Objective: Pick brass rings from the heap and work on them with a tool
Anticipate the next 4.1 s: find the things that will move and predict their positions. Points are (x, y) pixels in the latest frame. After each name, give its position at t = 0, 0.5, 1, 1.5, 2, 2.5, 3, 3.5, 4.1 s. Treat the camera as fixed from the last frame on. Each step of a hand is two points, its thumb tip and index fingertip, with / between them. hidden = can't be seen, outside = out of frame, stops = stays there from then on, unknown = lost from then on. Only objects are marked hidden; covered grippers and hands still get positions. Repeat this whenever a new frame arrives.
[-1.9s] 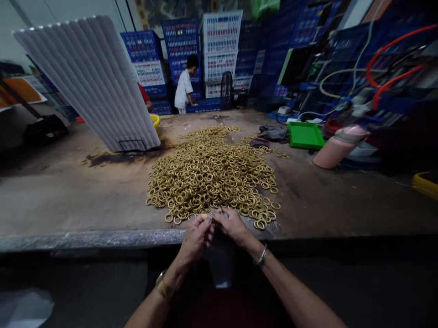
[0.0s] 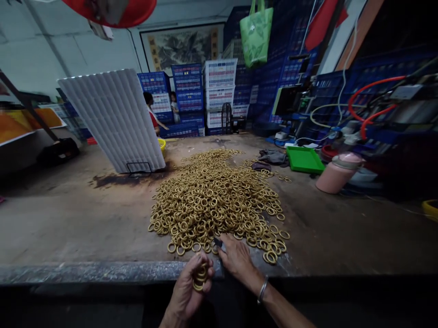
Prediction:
small knife with dark blade: (220, 244) (228, 247) (229, 244) (227, 248) (231, 245) (230, 244) (232, 246) (231, 246) (222, 262)
handful of brass rings: (201, 275) (206, 271) (212, 268) hidden hidden hidden hidden (211, 275) (207, 276)
brass ring: hidden (216, 251) (215, 247) (215, 250) (217, 252) (217, 252) (219, 259) (216, 255) (212, 259)
left hand: (202, 257)/(205, 258) (210, 247)/(209, 254) (213, 246)/(214, 258) (217, 252)/(217, 259) (216, 251)/(217, 255) (216, 261)/(220, 251) (218, 258)/(220, 259) (216, 257)/(219, 264) (210, 256)/(211, 265)
right hand: (222, 248)/(218, 244) (218, 245)/(219, 251) (218, 246)/(220, 252) (217, 244)/(220, 252) (219, 244)/(222, 252) (219, 250)/(223, 259) (219, 247)/(223, 255) (218, 249)/(221, 255) (219, 266)/(216, 271)

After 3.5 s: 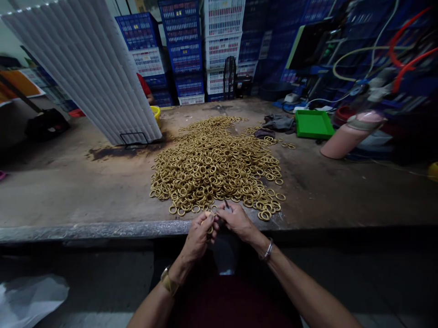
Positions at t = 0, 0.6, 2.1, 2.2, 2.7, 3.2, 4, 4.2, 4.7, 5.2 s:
small knife with dark blade: (228, 207) (220, 220) (221, 210) (220, 211) (222, 206) (226, 207) (220, 208) (216, 198) (216, 195) (226, 203)
handful of brass rings: (209, 230) (205, 231) (205, 227) hidden hidden hidden (203, 244) (199, 237) (198, 229) (205, 224)
brass ring: hidden hidden (211, 213) (211, 214) (210, 215) (210, 213) (210, 223) hidden hidden hidden
left hand: (213, 215)/(217, 221) (208, 215)/(209, 222) (207, 211)/(210, 215) (210, 212)/(212, 219) (208, 213)/(209, 214) (207, 214)/(210, 219) (206, 221)/(207, 227) (200, 218)/(204, 224) (200, 213)/(203, 213) (208, 209)/(208, 205)
right hand: (216, 209)/(218, 214) (216, 222)/(214, 227) (213, 209)/(212, 211) (211, 210)/(211, 214) (211, 208)/(213, 216) (215, 207)/(214, 213) (219, 209)/(217, 208) (214, 200)/(215, 197) (218, 197)/(214, 196) (213, 204)/(216, 207)

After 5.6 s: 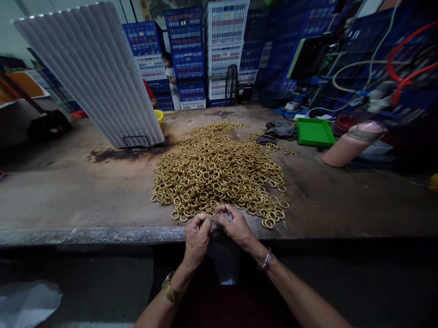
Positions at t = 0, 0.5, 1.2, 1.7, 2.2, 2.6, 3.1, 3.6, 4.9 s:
small knife with dark blade: (229, 215) (227, 212) (221, 221) (222, 207) (235, 208) (235, 212) (228, 219) (225, 223) (220, 214)
brass ring: hidden hidden hidden hidden (223, 208) (219, 218) (217, 220) (216, 220) hidden
left hand: (211, 217)/(213, 221) (214, 221)/(216, 225) (215, 226)/(215, 235) unknown
right hand: (215, 215)/(215, 213) (215, 213)/(216, 220) (224, 225)/(219, 224) (221, 210)/(220, 206) (225, 206)/(225, 211) (223, 215)/(224, 218) (218, 217)/(220, 223) (221, 223)/(219, 228) (217, 215)/(214, 214)

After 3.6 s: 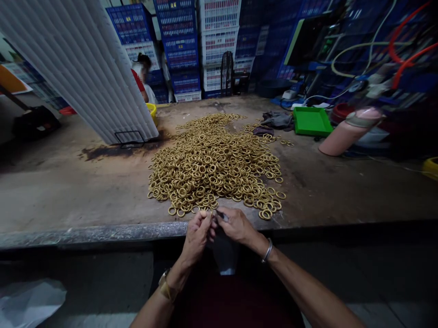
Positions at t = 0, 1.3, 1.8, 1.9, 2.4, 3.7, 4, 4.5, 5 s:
small knife with dark blade: (222, 216) (217, 207) (223, 208) (223, 210) (217, 220) (222, 206) (225, 206) (224, 207) (216, 221)
left hand: (212, 215)/(213, 221) (207, 210)/(206, 209) (210, 215)/(212, 222) (209, 215)/(211, 223) (208, 217)/(208, 224) (213, 217)/(215, 213) (209, 218)/(211, 217) (209, 217)/(211, 223) (208, 218)/(210, 223)
right hand: (219, 217)/(217, 221) (214, 209)/(211, 208) (213, 210)/(214, 217) (213, 210)/(214, 216) (218, 224)/(212, 227) (216, 219)/(218, 217) (213, 211)/(217, 216) (215, 210)/(215, 217) (217, 224)/(213, 226)

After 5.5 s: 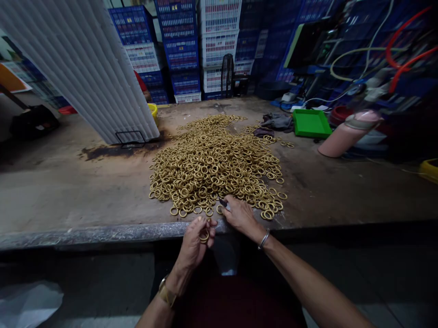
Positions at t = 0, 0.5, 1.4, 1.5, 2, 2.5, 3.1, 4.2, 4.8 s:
small knife with dark blade: (224, 203) (228, 203) (224, 208) (226, 209) (218, 217) (212, 204) (223, 209) (222, 214) (221, 203)
brass ring: (220, 209) (218, 208) (212, 216) (214, 216) (211, 222) hidden hidden hidden hidden
left hand: (206, 217)/(209, 224) (210, 216)/(210, 218) (212, 216)/(214, 224) (211, 216)/(213, 223) (212, 219)/(212, 227) (197, 219)/(200, 218) (211, 215)/(211, 213) (209, 216)/(211, 223) (208, 221)/(211, 227)
right hand: (223, 207)/(223, 202) (222, 205)/(221, 206) (214, 209)/(215, 216) (217, 209)/(217, 215) (222, 220)/(216, 217) (212, 209)/(214, 206) (216, 208)/(215, 212) (216, 214)/(216, 220) (221, 207)/(218, 206)

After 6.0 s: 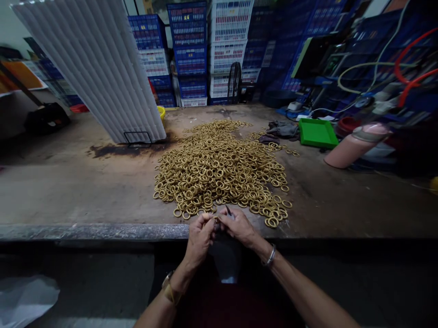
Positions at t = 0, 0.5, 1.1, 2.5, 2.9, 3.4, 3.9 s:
small knife with dark blade: (229, 212) (229, 213) (221, 227) (235, 205) (233, 212) (229, 216) (231, 212)
handful of brass rings: (211, 233) (211, 238) hidden (204, 226) (205, 222) (210, 231) (207, 225)
brass ring: hidden hidden hidden (220, 209) (219, 217) stops
left hand: (216, 219)/(217, 221) (216, 221)/(216, 230) (215, 220)/(215, 228) (206, 211)/(207, 213) (216, 213)/(215, 219) (215, 215)/(214, 218) (217, 219)/(218, 221)
right hand: (218, 214)/(221, 221) (219, 213)/(221, 219) (224, 229)/(218, 231) (222, 207)/(227, 210) (221, 211)/(225, 214) (218, 214)/(219, 219) (219, 212)/(221, 218)

